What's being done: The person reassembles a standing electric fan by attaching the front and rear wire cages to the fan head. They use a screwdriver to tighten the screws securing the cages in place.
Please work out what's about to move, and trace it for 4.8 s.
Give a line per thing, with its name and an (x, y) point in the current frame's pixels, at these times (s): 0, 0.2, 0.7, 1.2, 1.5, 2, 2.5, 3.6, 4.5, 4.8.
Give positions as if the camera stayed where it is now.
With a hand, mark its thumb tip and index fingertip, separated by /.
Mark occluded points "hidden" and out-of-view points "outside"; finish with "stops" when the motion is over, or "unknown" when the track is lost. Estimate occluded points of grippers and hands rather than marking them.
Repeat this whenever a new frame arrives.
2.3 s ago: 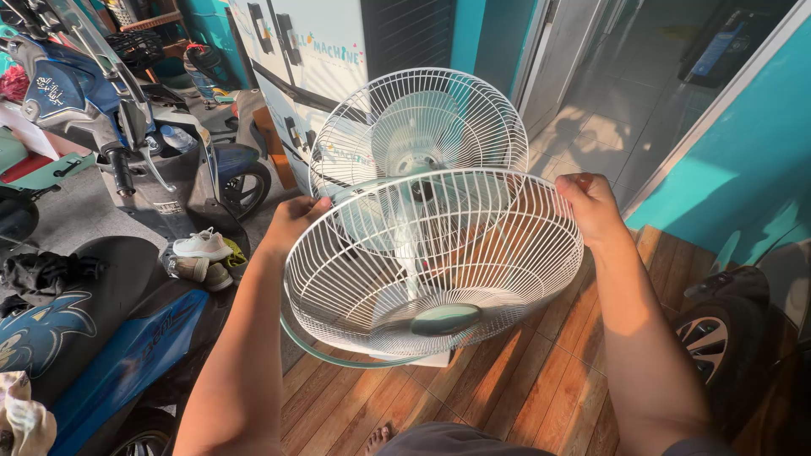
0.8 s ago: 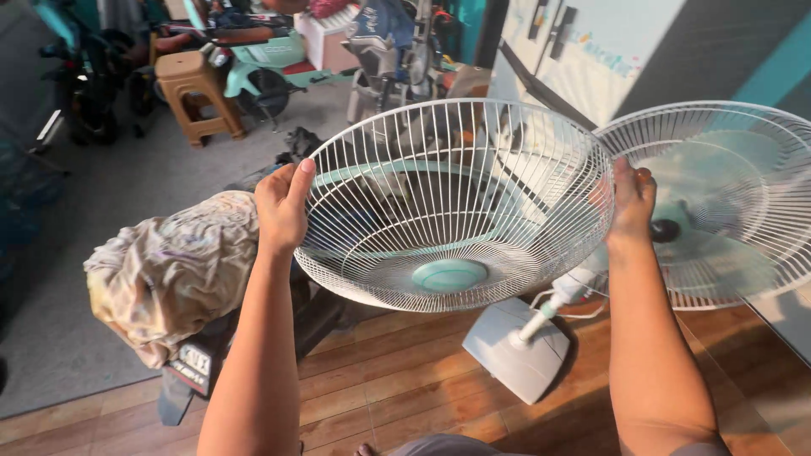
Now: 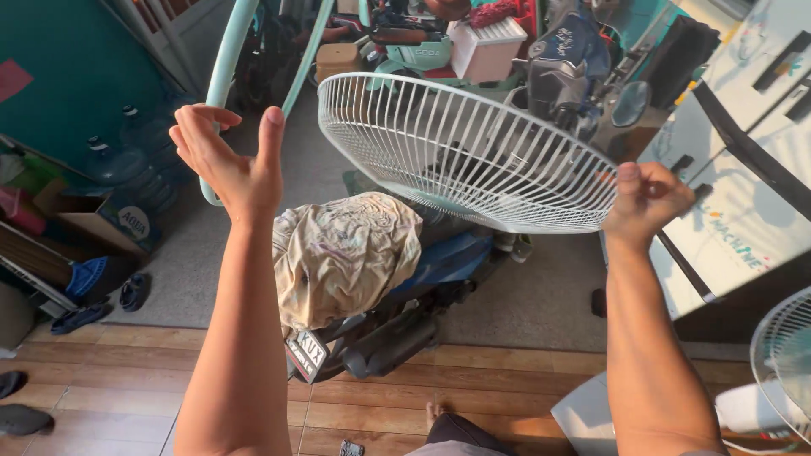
white wire front fan cage with teal hub: (466, 158) (421, 138) (383, 146) (368, 177) (358, 186) (346, 184) (349, 196) stops
teal plastic fan rim ring: (260, 70) (251, 54) (274, 57) (305, 98) (320, 133) (306, 150) (259, 72) (562, 193) (736, 368) (684, 364)
orange-handled screwdriver: (678, 186) (543, 156) (465, 151) (407, 241) (402, 249) (397, 235) (449, 171) outside outside (795, 371)
left hand: (281, 111)/(234, 124) (318, 119)/(253, 108) (309, 113)/(263, 84) (329, 136)/(308, 118) (351, 170)/(336, 154) (336, 195)/(326, 177) (255, 116)/(243, 105) (424, 154)/(409, 155) outside/(800, 365) (762, 336)/(758, 314)
right hand: (624, 166)/(627, 194) (510, 140)/(534, 158) (419, 158)/(446, 170) (382, 244)/(416, 238) (379, 258)/(412, 248) (371, 240)/(401, 238) (428, 167)/(439, 168) outside (799, 395)/outside (760, 351)/(766, 331)

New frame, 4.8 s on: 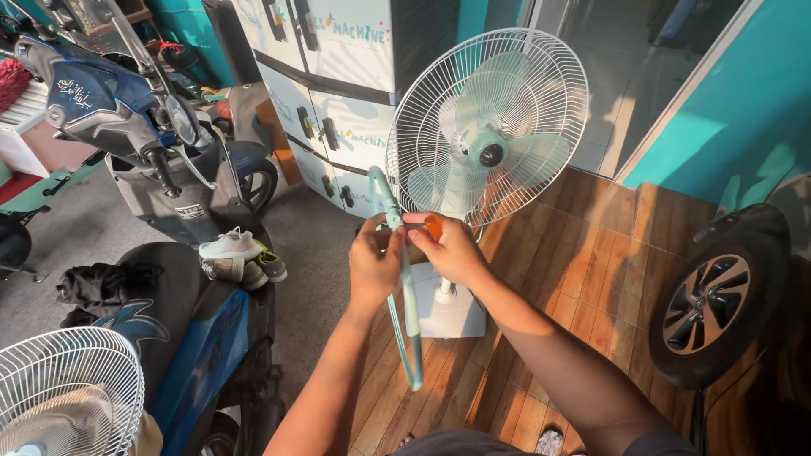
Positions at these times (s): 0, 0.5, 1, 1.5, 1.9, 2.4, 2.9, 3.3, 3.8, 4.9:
teal plastic fan rim ring: (398, 279) (301, 315) (354, 229) (468, 187) (498, 176) (492, 150) (487, 139) (490, 135) stops
orange-handled screwdriver: (432, 228) (392, 219) (501, 176) (627, 181) (651, 175) (629, 127) (601, 114) (600, 104) stops
left hand: (404, 228)/(395, 214) (358, 235)/(343, 201) (342, 214)/(324, 179) (386, 165)/(381, 153) (413, 147)/(408, 140) (399, 127)/(395, 121) (397, 113)/(388, 107) (399, 108)/(392, 106) (408, 104)/(402, 101) (408, 108)/(401, 103)
right hand: (413, 233)/(406, 219) (370, 234)/(353, 213) (472, 174)/(470, 158) (600, 169)/(599, 157) (634, 163)/(630, 154) (614, 116)/(612, 108) (585, 105)/(592, 100) (583, 96)/(590, 90) stops

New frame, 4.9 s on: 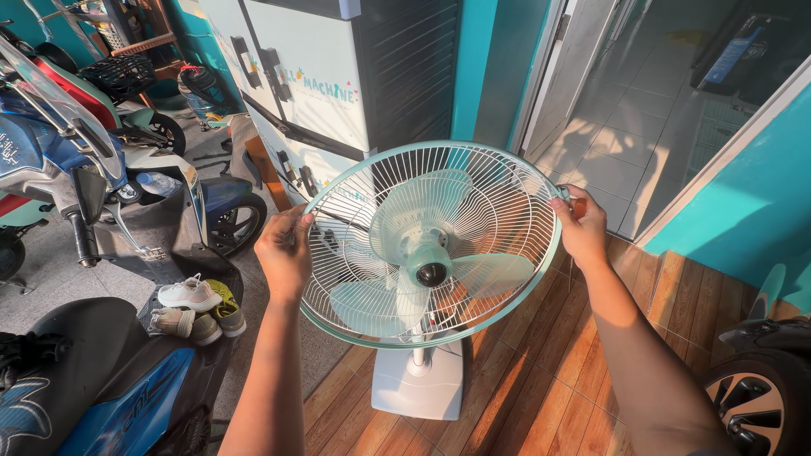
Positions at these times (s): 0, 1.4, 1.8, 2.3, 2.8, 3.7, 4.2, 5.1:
teal plastic fan rim ring: (431, 243) (430, 227) (432, 224) (431, 224) (429, 225) (434, 224) (434, 229) (431, 233)
orange-handled screwdriver: (578, 209) (561, 270) (547, 294) (543, 296) (535, 301) (523, 309) (501, 323) (491, 331)
left hand: (311, 214)/(307, 206) (306, 293)/(291, 274) (332, 313)/(329, 313) (331, 314)/(331, 312) (358, 329)/(358, 325) (378, 329)/(366, 317) (395, 337)/(395, 329) (406, 338)/(401, 330)
right hand: (554, 201)/(561, 187) (543, 260)/(547, 253) (531, 283)/(535, 287) (526, 287)/(531, 297) (517, 291)/(523, 303) (503, 303)/(514, 301) (485, 318)/(487, 313) (470, 327)/(473, 330)

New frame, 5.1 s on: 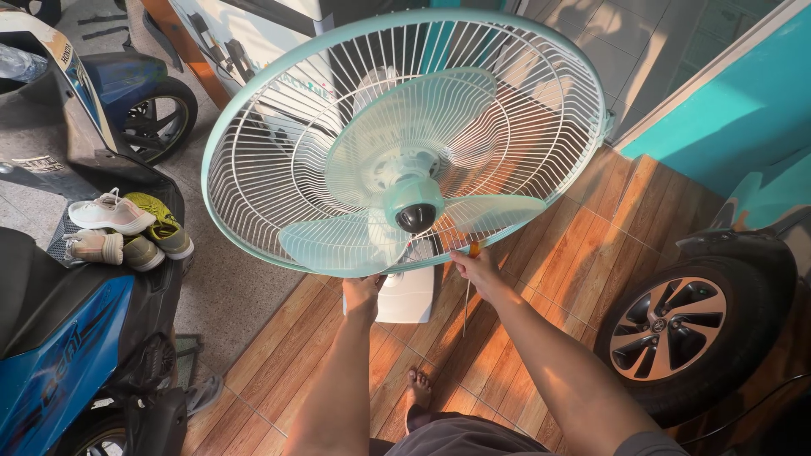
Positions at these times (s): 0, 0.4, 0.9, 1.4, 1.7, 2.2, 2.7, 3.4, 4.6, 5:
teal plastic fan rim ring: (404, 142) (404, 140) (405, 145) (403, 143) (402, 137) (396, 143) (398, 150) (401, 141) (411, 156) (418, 156)
orange-handled screwdriver: (473, 257) (466, 258) (463, 260) (527, 245) (567, 223) (564, 195) (555, 189) (548, 200) (587, 108) (595, 110)
left hand: (376, 268)/(370, 259) (375, 268)/(368, 256) (374, 270)/(371, 258) (377, 271)/(364, 264) (302, 269)/(283, 251) (249, 236)/(242, 230) (251, 237)/(252, 246) (247, 237)/(237, 225) (212, 128)/(203, 115) (222, 134)/(207, 108)
right hand: (450, 253)/(452, 256) (442, 260)/(448, 260) (443, 255)/(454, 257) (507, 236)/(514, 239) (546, 207)/(548, 195) (547, 183)/(549, 172) (540, 179)/(549, 177) (529, 195)/(535, 184) (574, 88)/(582, 76) (576, 94)/(586, 77)

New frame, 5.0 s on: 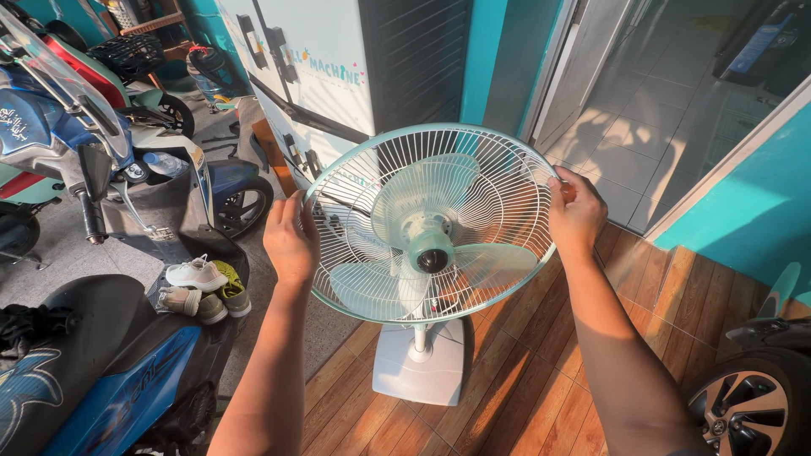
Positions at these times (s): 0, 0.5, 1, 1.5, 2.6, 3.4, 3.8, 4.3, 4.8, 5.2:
white wire front fan cage with teal hub: hidden outside outside outside outside (60, 265) (208, 295) (351, 337) (434, 308) (470, 239)
teal plastic fan rim ring: (433, 223) (431, 223) (474, 173) stops
orange-handled screwdriver: (568, 194) (533, 210) (340, 308) outside outside (3, 334) (222, 359) (457, 379) (581, 295) hidden
left hand: (306, 204)/(300, 188) (299, 240)/(275, 209) (153, 418)/(135, 393) outside outside outside outside (43, 365)/(76, 366) (224, 292)/(254, 305) (302, 207)/(324, 224)
right hand: (552, 183)/(558, 171) (508, 208)/(525, 183) (303, 308)/(302, 288) outside outside outside/(5, 321) (224, 313)/(238, 349) (467, 343)/(471, 358) (604, 267)/(587, 279) (642, 235)/(628, 235)

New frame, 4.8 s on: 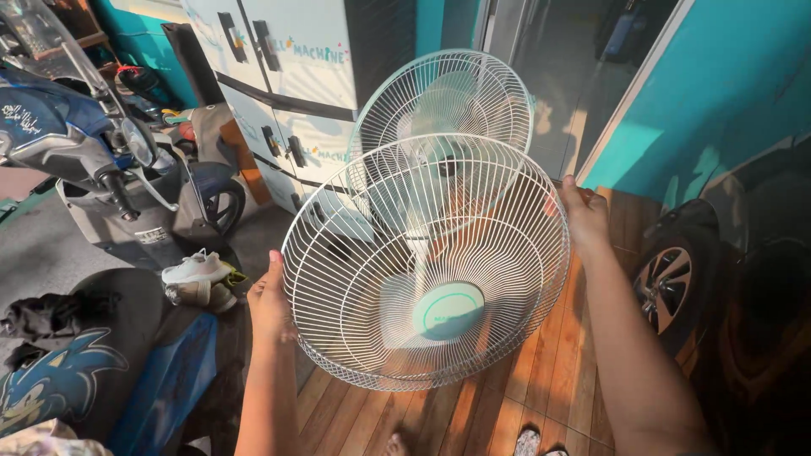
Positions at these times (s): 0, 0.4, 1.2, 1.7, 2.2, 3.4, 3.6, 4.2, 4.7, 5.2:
white wire front fan cage with teal hub: (428, 269) (449, 193) (444, 180) (439, 180) (440, 180) (443, 177) (443, 175) (446, 170) stops
left hand: (272, 254)/(298, 264) (319, 176)/(338, 191) (341, 176)/(350, 179) (336, 176)/(338, 181) (342, 171)/(335, 174) (341, 161)/(342, 162) (341, 159)/(340, 160) (337, 156)/(347, 161) (324, 157)/(346, 158) (323, 158)/(345, 160)
right hand: (569, 179)/(557, 194) (585, 160)/(575, 165) (548, 136)/(546, 150) (541, 130)/(527, 134) (541, 130)/(529, 137) (544, 139)/(536, 140) stops

